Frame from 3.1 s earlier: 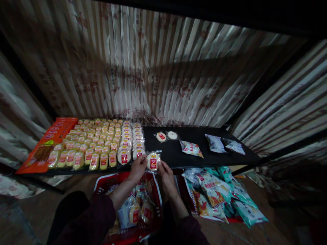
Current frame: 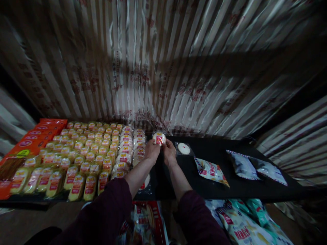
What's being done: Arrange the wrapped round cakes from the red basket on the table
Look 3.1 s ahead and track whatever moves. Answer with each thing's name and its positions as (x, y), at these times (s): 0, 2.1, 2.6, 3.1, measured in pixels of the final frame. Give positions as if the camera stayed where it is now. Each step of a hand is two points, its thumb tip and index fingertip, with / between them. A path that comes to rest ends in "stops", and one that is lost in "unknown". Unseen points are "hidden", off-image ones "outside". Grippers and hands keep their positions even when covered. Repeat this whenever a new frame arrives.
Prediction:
wrapped round cake with red label: (159, 139) (150, 135) stops

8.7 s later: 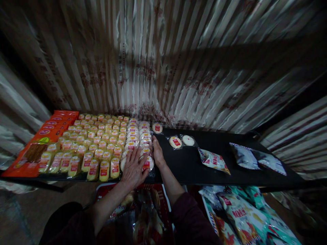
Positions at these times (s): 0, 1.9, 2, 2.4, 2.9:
left hand: (148, 168)/(149, 153) (116, 234)/(120, 226) unknown

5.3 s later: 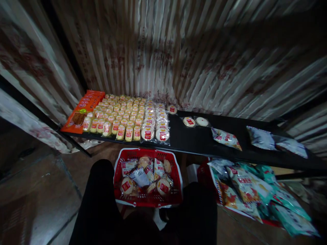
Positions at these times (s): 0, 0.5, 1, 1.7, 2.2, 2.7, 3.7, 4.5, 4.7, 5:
wrapped round cake with red label: hidden hidden hidden (151, 175) (156, 167) (160, 169) (166, 165) (165, 162) (164, 161) (159, 162)

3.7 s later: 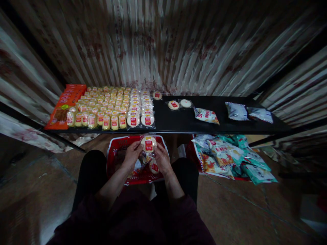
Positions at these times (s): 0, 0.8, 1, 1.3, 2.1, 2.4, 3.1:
wrapped round cake with red label: (149, 144) (149, 142) (147, 141) (142, 142) (142, 146) (143, 146) (160, 144)
left hand: (145, 145)/(144, 143) (144, 148)/(146, 146) (146, 146)/(146, 144) (143, 146)/(143, 145) (138, 145)/(137, 143) (140, 146)/(140, 143) (154, 153)/(160, 144)
right hand: (154, 146)/(151, 142) (152, 147)/(150, 141) (152, 150)/(148, 141) (149, 151)/(145, 144) (150, 149)/(149, 143) (150, 150)/(149, 144) (161, 146)/(160, 143)

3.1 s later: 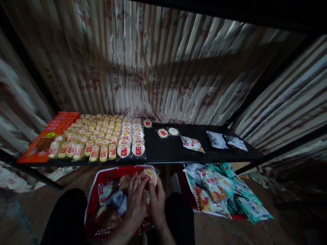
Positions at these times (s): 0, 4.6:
wrapped round cake with red label: (150, 178) (147, 127)
right hand: (151, 181)/(150, 176) (152, 147)/(151, 143)

